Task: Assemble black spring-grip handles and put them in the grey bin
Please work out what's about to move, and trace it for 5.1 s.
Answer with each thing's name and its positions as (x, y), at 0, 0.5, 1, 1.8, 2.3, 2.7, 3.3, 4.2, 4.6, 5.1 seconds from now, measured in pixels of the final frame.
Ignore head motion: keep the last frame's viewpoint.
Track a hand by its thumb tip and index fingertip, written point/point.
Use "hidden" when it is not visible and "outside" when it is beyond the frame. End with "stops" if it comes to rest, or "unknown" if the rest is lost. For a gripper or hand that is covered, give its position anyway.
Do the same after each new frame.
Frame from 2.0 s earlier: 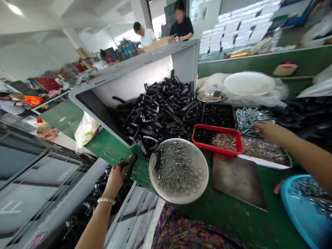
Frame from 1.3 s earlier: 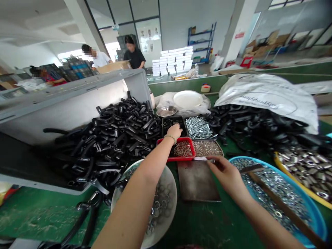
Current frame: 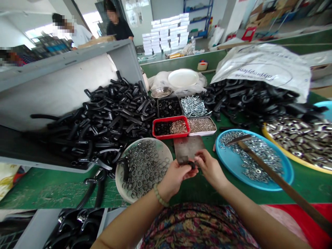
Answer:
black curved handle body: (125, 169) (125, 169) (125, 169) (125, 169) (125, 169) (125, 169) (125, 169) (127, 156) (174, 154) (184, 159)
silver bolt: (195, 162) (188, 158) (199, 162) (238, 157) (248, 156) (220, 157) (214, 161) (190, 154) (192, 158) (199, 166)
small black knob: (192, 165) (191, 168) (202, 169) (243, 168) (251, 166) (226, 164) (218, 164) (197, 161) (200, 166) (206, 173)
left hand: (195, 167)/(194, 162) (151, 150)/(152, 151) (157, 148)/(153, 152) (242, 159)/(238, 158) (235, 147)/(234, 147) (222, 153)/(220, 153) (205, 154)/(214, 161) (130, 158)/(123, 148) (183, 151)/(178, 146) (198, 164)/(193, 156)
right hand: (194, 159)/(195, 160) (193, 167)/(189, 164) (207, 174)/(196, 170) (249, 173)/(240, 161) (258, 167)/(251, 161) (230, 167)/(222, 162) (222, 164)/(217, 160) (198, 161)/(195, 158) (203, 171)/(191, 164) (211, 175)/(202, 173)

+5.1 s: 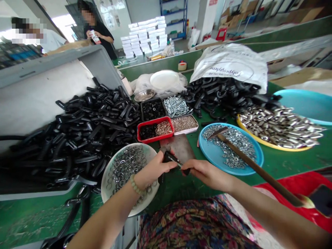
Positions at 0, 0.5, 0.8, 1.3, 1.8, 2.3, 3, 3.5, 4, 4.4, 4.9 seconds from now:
wooden-handled hammer: (246, 159) (246, 159) (246, 159) (246, 159) (246, 159) (246, 159) (246, 159) (240, 156) (212, 161) (249, 159) (245, 153)
black curved handle body: (167, 160) (172, 165) (169, 162) (167, 160) (176, 150) (175, 150) (176, 150) (176, 150) (176, 151) (177, 149) (175, 146)
small black knob: (186, 171) (185, 170) (182, 165) (177, 165) hidden hidden hidden hidden hidden hidden hidden
left hand: (178, 164)/(174, 156) (186, 174)/(179, 163) (178, 164)/(172, 157) (179, 170)/(174, 154) (179, 155)/(180, 145) (177, 156)/(176, 146) (176, 156)/(175, 148) (176, 156)/(175, 147) (176, 156)/(173, 143) (177, 154)/(178, 144) (175, 138)/(169, 133)
right hand: (190, 172)/(182, 172) (188, 170)/(185, 161) (183, 165)/(183, 160) (178, 165)/(180, 159) (163, 124)/(163, 126) (177, 137)/(178, 139) (180, 141)/(180, 143) (213, 139)/(215, 134) (186, 145)/(182, 140) (217, 143)/(216, 136) (248, 114)/(248, 113)

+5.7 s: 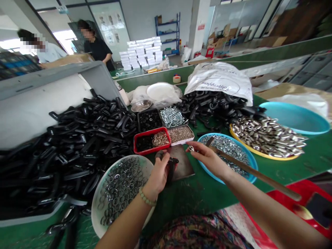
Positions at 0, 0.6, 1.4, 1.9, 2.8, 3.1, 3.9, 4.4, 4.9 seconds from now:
black curved handle body: (171, 165) (166, 163) (169, 160) (167, 163) (170, 182) (170, 180) (169, 168) (169, 168) (172, 166)
black curved lever: hidden hidden hidden (200, 121) (198, 186) (188, 184) (166, 157) (166, 157) (176, 155)
shiny metal nozzle: (191, 149) (172, 158) (166, 150) (162, 152) (174, 161) (171, 160) (179, 163) stops
left hand: (168, 153)/(167, 152) (175, 164)/(164, 146) (173, 153)/(173, 151) (165, 155)/(166, 156) (176, 166)/(173, 169) (172, 164)/(171, 166) (156, 137)/(157, 137) (158, 136)/(158, 138) (169, 156)/(170, 150)
right hand: (190, 153)/(188, 146) (173, 155)/(175, 155) (183, 117)/(184, 119) (199, 115)/(198, 112) (174, 153)/(178, 165) (176, 150)/(173, 162) (160, 136)/(161, 135) (182, 154)/(180, 156) (184, 157)/(180, 158)

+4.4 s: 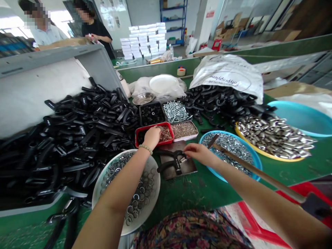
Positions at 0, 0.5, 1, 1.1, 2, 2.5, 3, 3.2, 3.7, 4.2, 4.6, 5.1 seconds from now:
wooden-handled hammer: (245, 165) (245, 165) (239, 163) (242, 164) (209, 170) (235, 159) (225, 139) stops
black curved handle body: (172, 165) (176, 162) (178, 162) (179, 163) (172, 159) (176, 155) (172, 164) (172, 164) (172, 162) (172, 159) (174, 158) (173, 161)
black curved lever: (170, 154) (179, 152) (180, 151) (180, 151) (176, 153) (183, 162) (183, 169) stops
shiny metal nozzle: (183, 160) (184, 158) (184, 156) (184, 156) (181, 158) (186, 146) (182, 149) (181, 150) (177, 153) stops
left hand: (161, 131)/(161, 133) (173, 152)/(174, 146) (175, 154)/(177, 143) (174, 155)/(177, 143) (173, 163)/(171, 148) (178, 158)/(179, 160) (181, 128)/(179, 129) (181, 126)/(181, 129) (170, 146)/(172, 145) (175, 159)/(174, 160) (175, 164)/(176, 164) (175, 167)/(177, 160)
right hand: (186, 152)/(184, 153) (189, 155)/(184, 155) (213, 148)/(211, 142) (219, 148)/(220, 142) (187, 158)/(184, 157) (206, 139)/(204, 135) (186, 129)/(186, 129) (185, 128)/(186, 128) (184, 130)/(185, 130) (183, 130)/(183, 129) (183, 130)/(182, 130) (180, 148)/(179, 150)

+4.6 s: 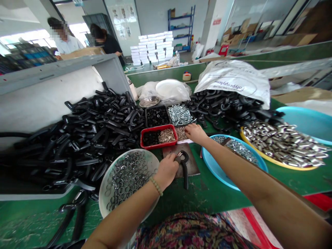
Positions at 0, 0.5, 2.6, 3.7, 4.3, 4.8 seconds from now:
wooden-handled hammer: (228, 142) (228, 142) (210, 168) (221, 172) (216, 174) (213, 178)
left hand: (177, 165)/(178, 165) (177, 167)/(179, 161) (176, 166)/(175, 159) (184, 151)/(183, 152) (181, 163)/(180, 162) (175, 176)/(175, 166)
right hand: (186, 132)/(185, 132) (182, 150)/(182, 151) (198, 160)/(193, 153) (216, 167)/(210, 161) (209, 170)/(205, 165) (201, 171)/(197, 160)

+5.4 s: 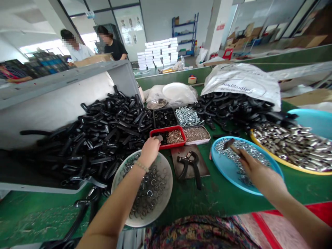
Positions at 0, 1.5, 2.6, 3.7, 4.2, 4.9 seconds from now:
wooden-handled hammer: (254, 168) (263, 177) stops
black curved handle body: (184, 165) (201, 163) (80, 214) (87, 210) stops
black curved lever: (197, 171) (208, 162) (90, 215) (95, 212) stops
silver bolt: hidden hidden hidden (194, 149) (199, 174) (186, 172)
small black knob: hidden hidden hidden (189, 147) (196, 177) (191, 182)
left hand: (161, 146)/(162, 146) (179, 162)/(176, 157) (75, 219)/(75, 221) (190, 147)/(191, 144) (196, 179)/(197, 173) (158, 168)/(158, 169)
right hand: (239, 162)/(240, 151) (206, 166)/(202, 159) (189, 117)/(195, 120) (196, 152)/(195, 149) (198, 165)/(200, 176) (193, 183)/(188, 180)

